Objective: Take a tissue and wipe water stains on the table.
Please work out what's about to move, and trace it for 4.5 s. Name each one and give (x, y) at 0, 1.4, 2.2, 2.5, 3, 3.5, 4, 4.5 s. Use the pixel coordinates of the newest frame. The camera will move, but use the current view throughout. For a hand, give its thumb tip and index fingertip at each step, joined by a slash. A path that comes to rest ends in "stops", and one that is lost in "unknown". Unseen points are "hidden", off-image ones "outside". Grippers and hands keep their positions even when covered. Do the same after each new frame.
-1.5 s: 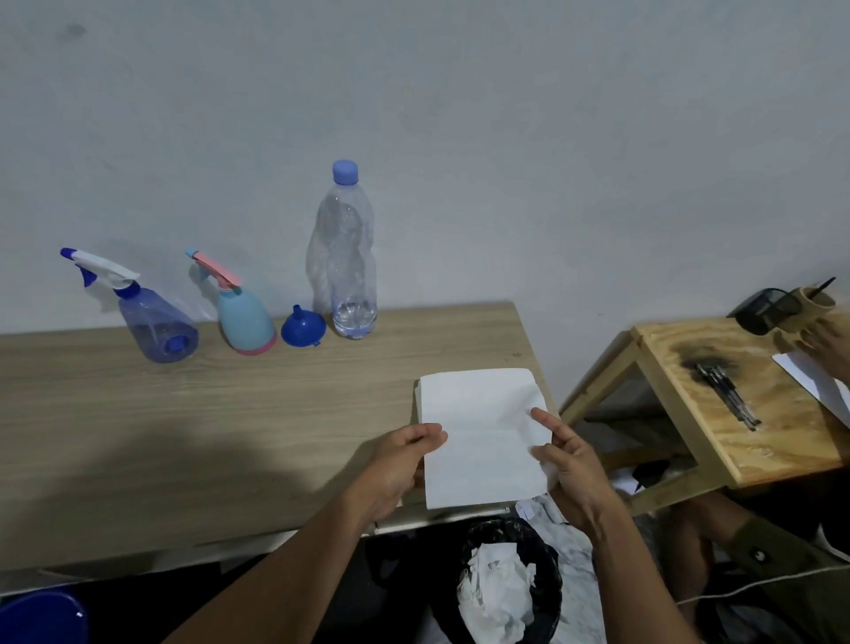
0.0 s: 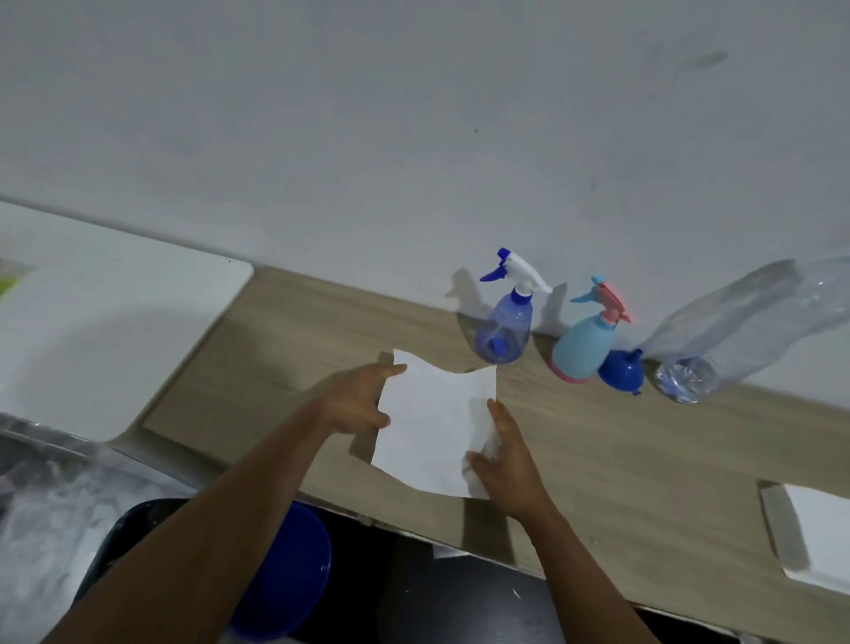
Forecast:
white tissue sheet: (434, 428) (484, 433) (687, 513) (689, 543) (565, 517) (443, 445) (442, 453) (533, 469)
left hand: (386, 425)/(401, 368) (477, 417)/(471, 386) (679, 507)/(666, 466) (674, 541)/(666, 497) (548, 510)/(548, 468) (428, 441)/(430, 405) (402, 455)/(404, 435) (497, 441)/(489, 428)
right hand: (469, 453)/(489, 404) (491, 431)/(499, 396) (702, 523)/(703, 483) (700, 555)/(702, 510) (571, 526)/(584, 487) (448, 453)/(463, 419) (477, 472)/(472, 450) (590, 458)/(595, 442)

